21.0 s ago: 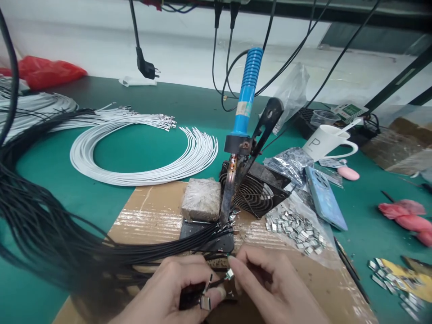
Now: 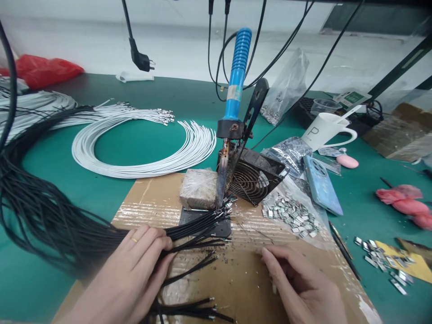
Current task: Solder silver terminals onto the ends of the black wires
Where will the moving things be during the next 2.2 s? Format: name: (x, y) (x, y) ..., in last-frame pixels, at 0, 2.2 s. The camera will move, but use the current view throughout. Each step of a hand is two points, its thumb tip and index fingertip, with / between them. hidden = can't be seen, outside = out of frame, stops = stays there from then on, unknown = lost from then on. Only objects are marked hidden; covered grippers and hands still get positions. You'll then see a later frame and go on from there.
bundle of black wires: (46, 219) (38, 243)
left hand: (166, 253)/(175, 250) (206, 248)/(198, 266)
right hand: (263, 257)/(259, 252) (218, 241)/(215, 253)

